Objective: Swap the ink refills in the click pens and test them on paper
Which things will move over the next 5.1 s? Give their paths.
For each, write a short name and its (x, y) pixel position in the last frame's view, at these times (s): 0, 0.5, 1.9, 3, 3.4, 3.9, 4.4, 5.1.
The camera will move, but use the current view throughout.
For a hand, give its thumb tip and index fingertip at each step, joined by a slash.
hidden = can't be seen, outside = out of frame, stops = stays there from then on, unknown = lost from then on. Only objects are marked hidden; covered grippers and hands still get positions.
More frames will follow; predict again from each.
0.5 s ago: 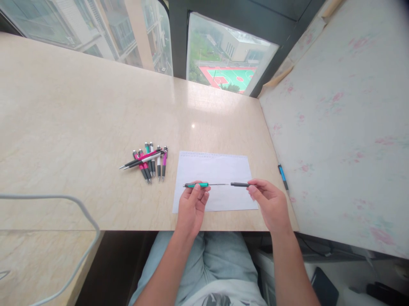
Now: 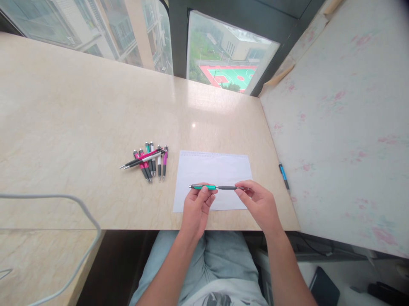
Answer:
green click pen: (204, 187) (210, 189) (215, 190) (212, 189) (213, 190) (213, 190) (211, 192) (223, 203)
left hand: (207, 188)/(208, 186) (208, 188)/(209, 187) (213, 191)/(213, 190) (210, 188)/(210, 187) (212, 189)/(211, 189) (212, 189)/(211, 189) (212, 191)/(212, 188) (222, 195)/(228, 199)
right hand: (238, 191)/(236, 188) (235, 190)/(233, 195) (238, 189)/(240, 204) (237, 194)/(234, 194) (237, 195)/(233, 199) (238, 193)/(236, 199) (232, 199)/(235, 212) (219, 189)/(215, 179)

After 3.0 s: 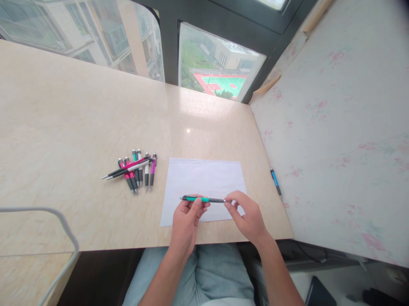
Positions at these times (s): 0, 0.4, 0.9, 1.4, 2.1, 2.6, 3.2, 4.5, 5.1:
green click pen: (203, 200) (204, 201) (204, 201) (202, 203) (214, 215) (219, 211) (216, 202) (270, 178) (271, 177)
left hand: (200, 199)/(201, 198) (202, 200)/(202, 199) (203, 200)/(202, 199) (203, 202)/(203, 199) (213, 206)/(219, 210) (225, 217)/(225, 218) (221, 210)/(221, 210) (222, 212)/(227, 214) (219, 212)/(222, 212)
right hand: (229, 204)/(226, 204) (229, 205)/(225, 210) (229, 203)/(227, 209) (223, 210)/(227, 224) (211, 199)/(206, 189) (213, 193)/(211, 186) (217, 200)/(214, 202) (269, 182)/(269, 183) (272, 183)/(273, 185)

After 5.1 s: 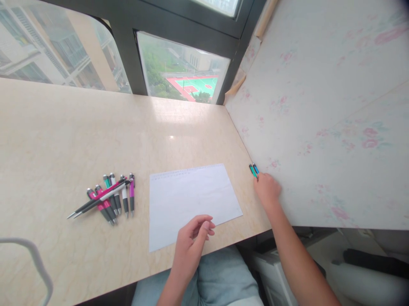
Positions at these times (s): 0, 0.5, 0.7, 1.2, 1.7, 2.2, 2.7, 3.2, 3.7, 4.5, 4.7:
white click pen: (104, 198) (104, 198) (104, 198) (104, 198) (104, 198) (104, 198) (114, 197) (115, 198) (165, 214) (197, 218) (197, 218)
left hand: (209, 223)/(213, 222) (205, 222)/(209, 220) (205, 222)/(208, 221) (204, 221)/(207, 220) (197, 221)/(201, 220) (104, 213)/(106, 207) (113, 202)/(113, 199) (112, 202)/(114, 201) (162, 213)/(159, 201) (191, 220)/(195, 216) (190, 221)/(194, 218)
right hand: (257, 179)/(258, 180) (258, 179)/(260, 179) (259, 179)/(260, 180) (259, 178)/(261, 179) (220, 204)/(220, 207) (211, 219)/(209, 222) (212, 217)/(210, 220) (212, 216)/(210, 221) (215, 213)/(212, 214) (221, 205)/(212, 208) (221, 207)/(213, 211)

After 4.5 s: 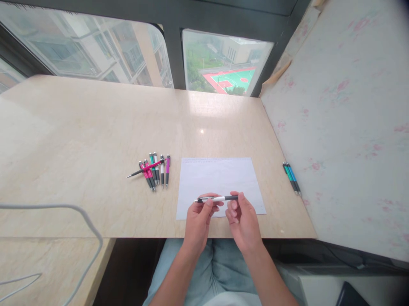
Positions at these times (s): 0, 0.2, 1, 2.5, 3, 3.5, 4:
white click pen: (218, 199) (218, 200) (215, 202) (211, 202) (211, 202) (201, 200) (199, 200)
black grip section of white pen: hidden hidden hidden hidden (224, 202) (225, 200) (238, 200)
left hand: (212, 199)/(216, 198) (211, 200)/(215, 199) (208, 199)/(212, 199) (209, 201)/(207, 199) (207, 201)/(206, 200) (204, 199)/(204, 199) (200, 201)/(202, 198)
right hand: (242, 193)/(233, 194) (242, 195)/(233, 198) (238, 198)/(235, 213) (232, 203)/(230, 194) (232, 200)/(228, 201) (235, 203)/(232, 201) (249, 204)/(248, 199)

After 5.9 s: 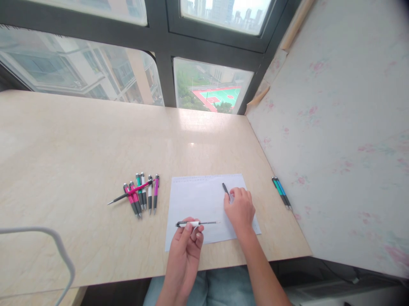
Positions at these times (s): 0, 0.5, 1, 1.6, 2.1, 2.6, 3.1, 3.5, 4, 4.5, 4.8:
right hand: (229, 195)/(230, 196) (231, 194)/(232, 196) (232, 193)/(232, 194) (230, 194)/(231, 195) (230, 194)/(231, 195) (230, 194)/(231, 195) (229, 194)/(231, 195) (229, 194)/(231, 195) (231, 201)/(228, 202) (217, 230)/(213, 227) (220, 226)/(215, 228)

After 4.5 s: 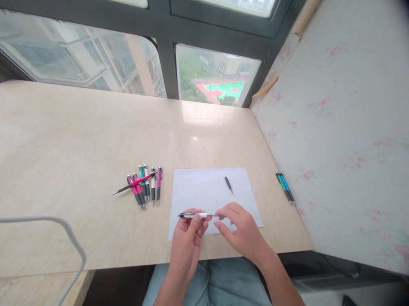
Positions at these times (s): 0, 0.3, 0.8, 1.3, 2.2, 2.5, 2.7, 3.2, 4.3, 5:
white click pen: (193, 215) (192, 216) (185, 215) (185, 214) (192, 217) (188, 216) (184, 214) (185, 216) (199, 212) (192, 214)
ink refill of white pen: (214, 215) (213, 216) (208, 212) (209, 213) (215, 220) (215, 222) (224, 211) (220, 186) stops
left hand: (200, 215)/(198, 212) (199, 215)/(197, 213) (193, 214)/(190, 211) (193, 215)/(190, 212) (203, 218)/(200, 216) (197, 216)/(195, 213) (191, 214)/(189, 211) (193, 215)/(192, 213) (206, 215)/(204, 212) (200, 214)/(199, 213)
right hand: (219, 222)/(215, 219) (221, 219)/(216, 220) (228, 214)/(225, 218) (227, 185)/(224, 185) (221, 221)/(218, 224) (228, 225)/(227, 231) (236, 218)/(234, 223) (226, 194)/(225, 199) (213, 217)/(210, 209) (223, 187)/(220, 186)

